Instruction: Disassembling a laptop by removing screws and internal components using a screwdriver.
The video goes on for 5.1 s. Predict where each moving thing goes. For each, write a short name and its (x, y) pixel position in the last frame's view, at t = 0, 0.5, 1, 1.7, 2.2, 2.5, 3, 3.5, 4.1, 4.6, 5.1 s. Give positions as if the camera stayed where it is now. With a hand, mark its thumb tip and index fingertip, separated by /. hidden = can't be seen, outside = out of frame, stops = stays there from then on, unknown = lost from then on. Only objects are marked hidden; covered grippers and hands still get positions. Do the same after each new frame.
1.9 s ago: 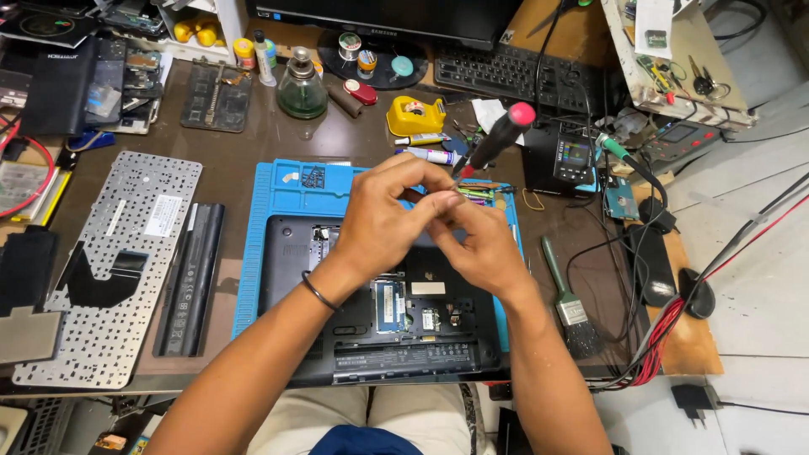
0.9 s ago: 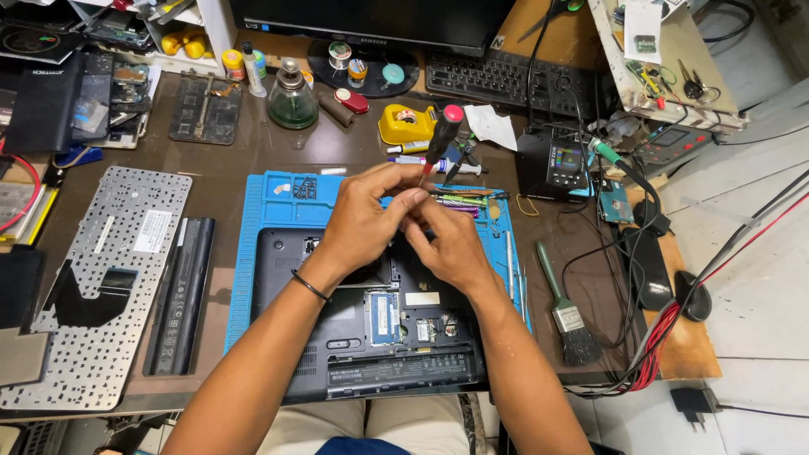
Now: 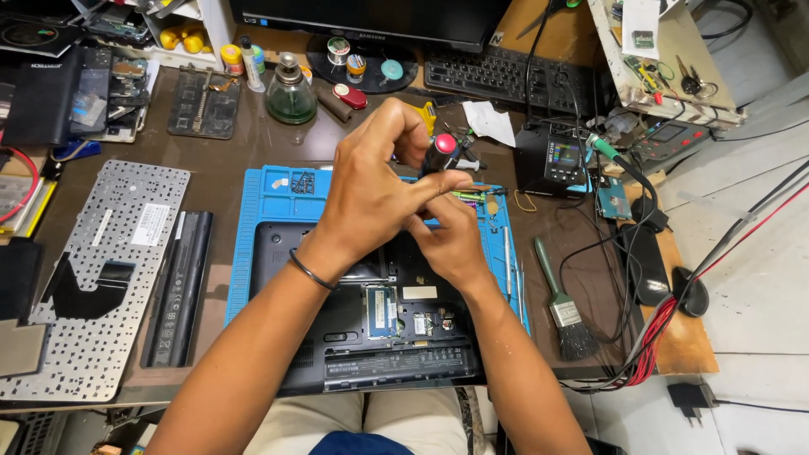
black and red screwdriver: (426, 174) (422, 175) (420, 178) (424, 177) (433, 171) (444, 175) (420, 177) (413, 170) (419, 188) (441, 179) (450, 172)
left hand: (473, 178)/(417, 152) (445, 185)/(420, 165) (427, 190)/(431, 181) (469, 180)/(427, 153) (474, 170)/(450, 139) (449, 176)/(468, 133) (477, 167)/(429, 152) (472, 171)/(410, 141) (441, 211)/(442, 144) (415, 225)/(411, 220) (404, 226)/(414, 218)
right hand: (405, 212)/(416, 217) (399, 214)/(407, 196) (405, 206)/(399, 211) (407, 205)/(422, 223) (410, 209)/(420, 200) (411, 207)/(409, 205) (407, 217)/(415, 211) (409, 212)/(412, 196) (419, 217)/(417, 204) (408, 201)/(419, 178) (426, 194)/(427, 164)

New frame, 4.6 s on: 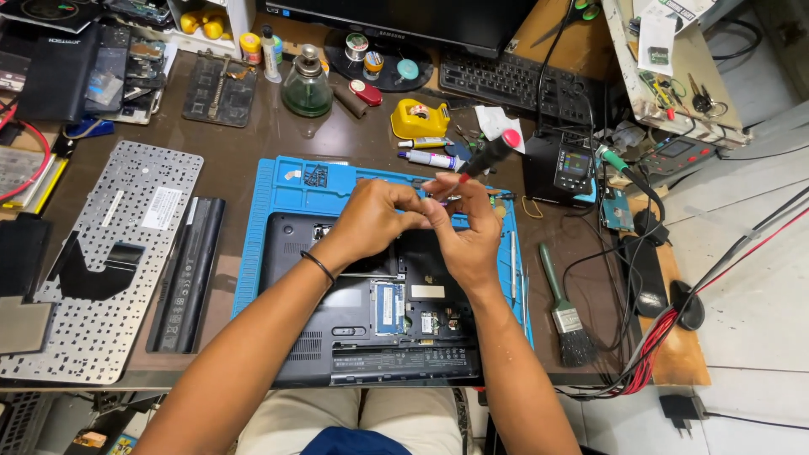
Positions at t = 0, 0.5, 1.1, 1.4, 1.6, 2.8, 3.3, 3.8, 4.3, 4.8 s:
black and red screwdriver: (463, 178) (473, 171) (510, 183) (519, 192) (517, 198) (476, 209) (466, 210) (454, 204) (453, 210) (467, 210)
left hand: (430, 223)/(427, 218) (419, 223)/(429, 216) (400, 237)/(400, 231) (391, 204)/(388, 201) (393, 196)/(394, 193) (431, 249)/(437, 248) (428, 253)/(424, 251) (434, 248)/(445, 248) stops
right hand: (428, 198)/(441, 175) (447, 192)/(449, 162) (472, 192)/(488, 164) (483, 199)/(495, 176) (480, 205)/(490, 184) (532, 160)/(513, 161) (482, 195)/(500, 164) (477, 192)/(498, 124) (432, 213)/(454, 196) (469, 206)/(485, 144)

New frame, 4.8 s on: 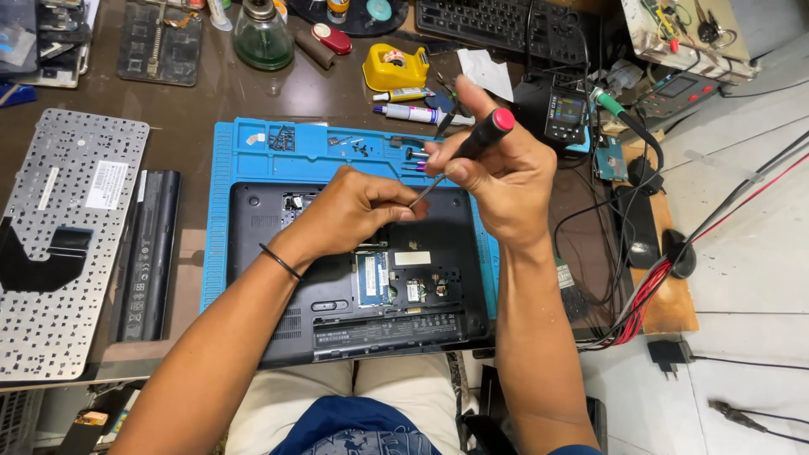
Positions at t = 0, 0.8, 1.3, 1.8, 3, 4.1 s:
black and red screwdriver: (449, 169) (452, 177) (449, 167) (443, 172) (431, 170) (445, 160)
left hand: (410, 216)/(422, 215) (425, 224)/(405, 219) (420, 213)/(427, 212) (421, 217)/(426, 212) (422, 217)/(395, 209) (418, 204)/(427, 194)
right hand: (449, 165)/(466, 89) (471, 132)/(494, 120) (469, 133)/(496, 105) (463, 138)/(471, 94) (453, 143)/(502, 107) (439, 150)/(502, 72)

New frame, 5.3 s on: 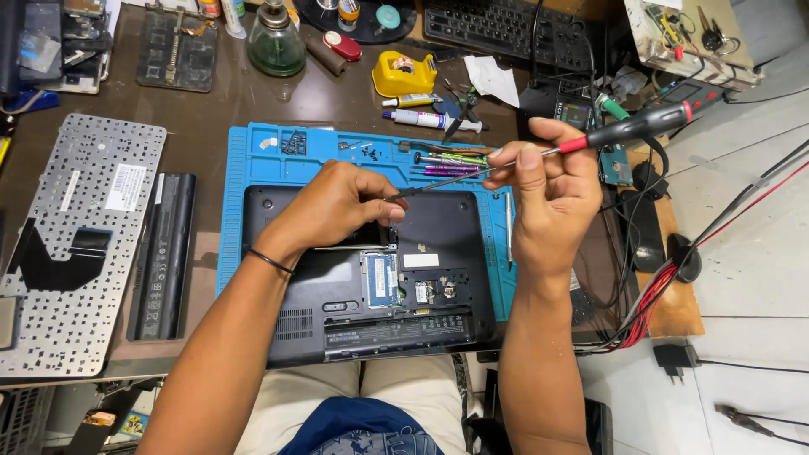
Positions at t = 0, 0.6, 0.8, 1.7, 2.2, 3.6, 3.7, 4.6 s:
black and red screwdriver: (569, 147) (579, 160) (583, 190) (396, 221) (368, 226) (292, 197) (288, 198) (305, 181)
left hand: (399, 215)/(404, 209) (368, 168)/(376, 159) (365, 163)/(364, 160) (277, 155)/(291, 146) (247, 203)/(262, 191) (308, 231)/(311, 217) (296, 224)/(317, 210) (325, 220)/(294, 225)
right hand: (530, 149)/(538, 125) (545, 158)/(552, 139) (548, 188)/(557, 167) (366, 225)/(368, 219) (345, 231)/(343, 231) (277, 160)/(247, 138) (279, 161)/(239, 135) (277, 190)/(302, 146)

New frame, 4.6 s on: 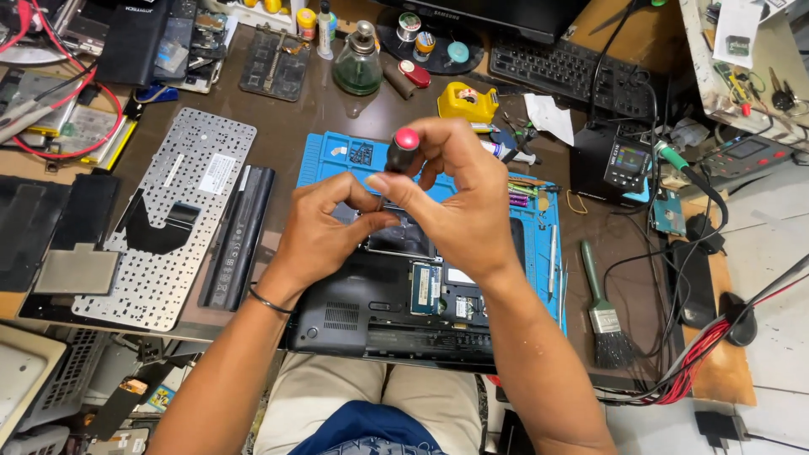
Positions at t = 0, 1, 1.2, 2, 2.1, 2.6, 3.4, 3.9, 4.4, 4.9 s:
black and red screwdriver: (389, 178) (430, 197) (458, 194) (412, 202) (407, 203) (403, 206) (391, 191) (397, 189) stops
left hand: (395, 217)/(367, 218) (360, 239)/(358, 190) (344, 253)/(350, 216) (378, 236)/(396, 221) (379, 230)/(395, 223) (376, 231)/(392, 224) (372, 227)/(393, 211) (383, 228)/(392, 205) (385, 223)/(382, 226) (388, 226)/(383, 226)
right hand: (373, 179)/(401, 145) (419, 202)/(429, 150) (449, 196)/(462, 146) (400, 205)/(414, 173) (395, 207)/(405, 175) (394, 207)/(402, 177) (396, 178)/(431, 87) (390, 187)/(413, 111) (389, 182)/(407, 121) (394, 184)/(412, 125)

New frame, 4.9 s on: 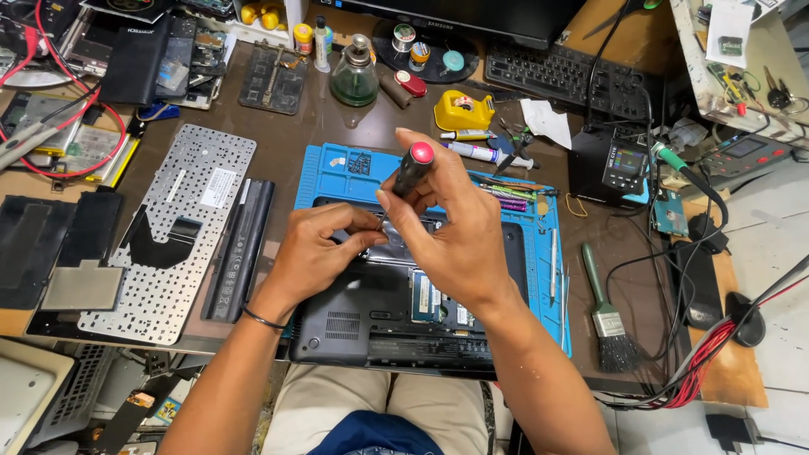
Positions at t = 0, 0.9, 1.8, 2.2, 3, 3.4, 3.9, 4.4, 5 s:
black and red screwdriver: (393, 198) (390, 203) (389, 207) (385, 207) (385, 204) (389, 208) (392, 213) (380, 211) (388, 202)
left hand: (383, 236)/(379, 236) (381, 237)/(376, 235) (371, 246)/(373, 242) stops
right hand: (386, 196)/(401, 138) (382, 199)/(397, 142) (380, 204)/(394, 149) (377, 206)/(385, 150) (378, 203)/(391, 147) (382, 207)/(396, 153) (389, 206)/(401, 145) (375, 208)/(382, 153) (383, 199)/(396, 143)

